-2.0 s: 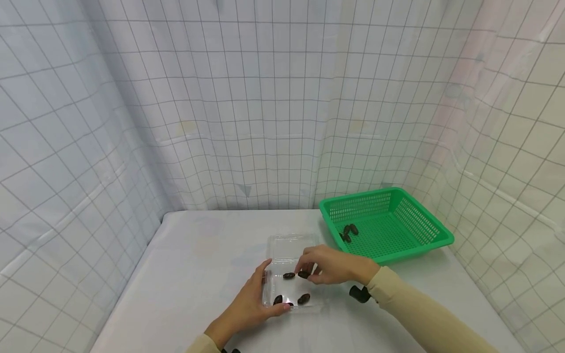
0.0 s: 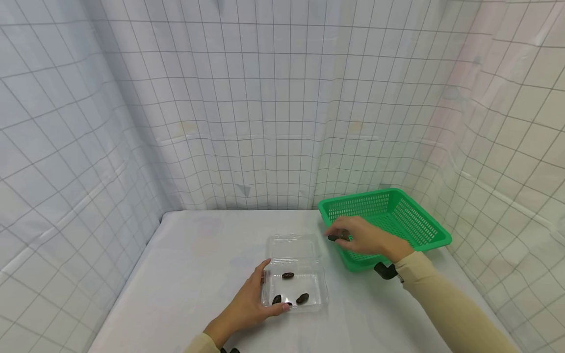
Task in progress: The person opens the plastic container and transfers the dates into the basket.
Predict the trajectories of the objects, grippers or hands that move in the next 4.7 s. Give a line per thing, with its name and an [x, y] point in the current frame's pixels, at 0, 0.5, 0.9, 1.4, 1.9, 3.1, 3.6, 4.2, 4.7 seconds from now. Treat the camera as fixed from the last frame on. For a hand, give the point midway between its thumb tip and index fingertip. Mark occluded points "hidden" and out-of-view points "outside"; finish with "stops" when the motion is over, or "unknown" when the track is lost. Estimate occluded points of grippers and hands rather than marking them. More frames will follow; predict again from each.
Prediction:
dark brown date: [333, 237] [340, 231] [346, 226] [347, 223] hidden hidden hidden [338, 228] [338, 228]
right hand: [321, 239] [330, 233] [335, 228] [336, 223] [330, 220] [319, 229] [306, 245] [296, 266] [289, 282]

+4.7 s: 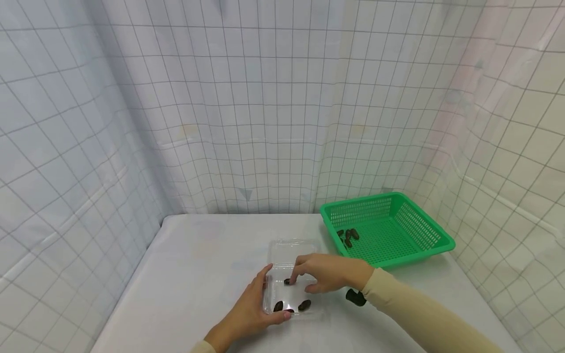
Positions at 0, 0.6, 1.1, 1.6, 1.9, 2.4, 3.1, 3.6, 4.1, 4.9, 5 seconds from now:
dark brown date: [305, 305] [305, 305] [302, 306] [300, 304] [299, 300] [298, 293] [306, 283] [316, 267] [323, 250] [342, 236] [344, 234]
right hand: [291, 287] [289, 303] [292, 309] [291, 307] [291, 302] [288, 297] [296, 286] [305, 273] [313, 254] [333, 237] [335, 236]

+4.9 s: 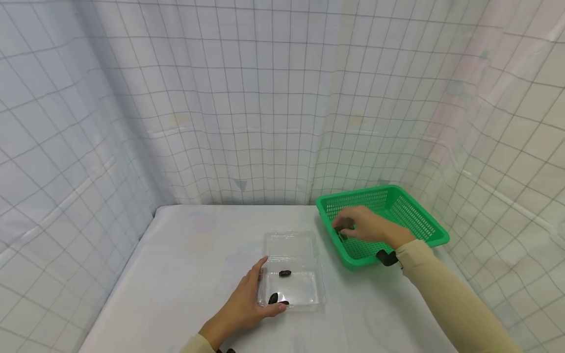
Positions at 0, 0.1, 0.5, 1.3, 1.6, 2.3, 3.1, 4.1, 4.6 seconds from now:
dark brown date: [338, 229] [340, 228] [344, 227] [349, 228] [352, 237] stops
right hand: [328, 231] [331, 230] [336, 226] [340, 223] [341, 223] [334, 230] [312, 248] [273, 282] [267, 300]

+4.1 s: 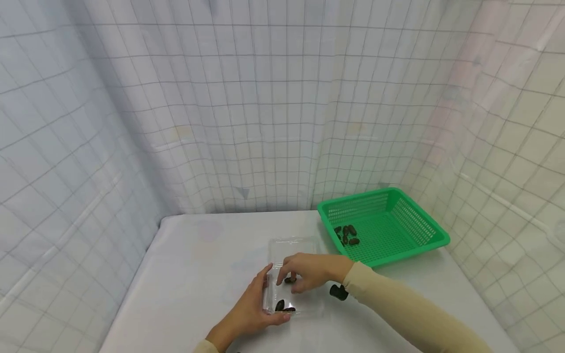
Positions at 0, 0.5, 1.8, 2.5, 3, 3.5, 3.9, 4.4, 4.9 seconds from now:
dark brown date: [280, 305] [280, 305] [282, 298] [289, 289] [296, 280] [308, 268] [316, 260] [331, 245] [343, 236]
right hand: [277, 287] [271, 305] [275, 299] [282, 289] [288, 281] [300, 270] [308, 261] [322, 247] [334, 239]

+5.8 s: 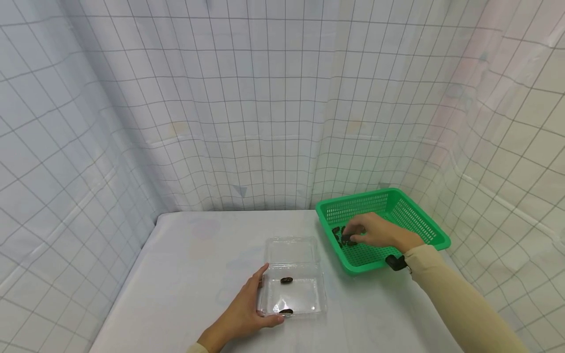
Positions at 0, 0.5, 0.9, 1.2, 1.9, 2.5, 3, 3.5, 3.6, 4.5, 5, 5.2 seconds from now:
dark brown date: [347, 236] [351, 259] stops
dark brown date: [286, 312] [286, 312] [286, 312] [286, 312] [286, 312] [286, 312] [286, 312] [287, 311] [287, 309] [289, 305] [294, 299] [296, 296]
right hand: [338, 238] [338, 237] [332, 238] [324, 243] [302, 267] [283, 297] [277, 310] [277, 312] [278, 312] [280, 308] [285, 301] [288, 299]

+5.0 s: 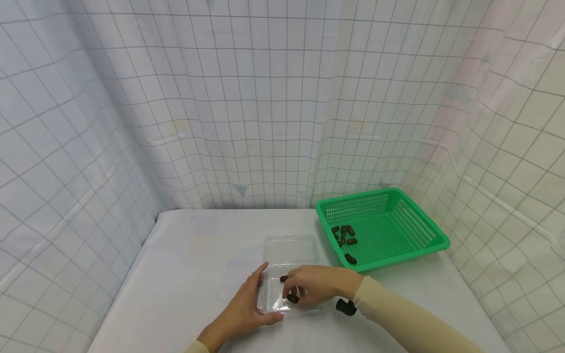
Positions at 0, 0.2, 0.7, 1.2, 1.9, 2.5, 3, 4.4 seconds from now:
dark brown date: [293, 298] [295, 295] [298, 288] [303, 278] [312, 266] [318, 261] [323, 258] [345, 241]
right hand: [284, 300] [287, 298] [290, 290] [293, 281] [302, 270] [308, 264] [313, 261] [334, 243]

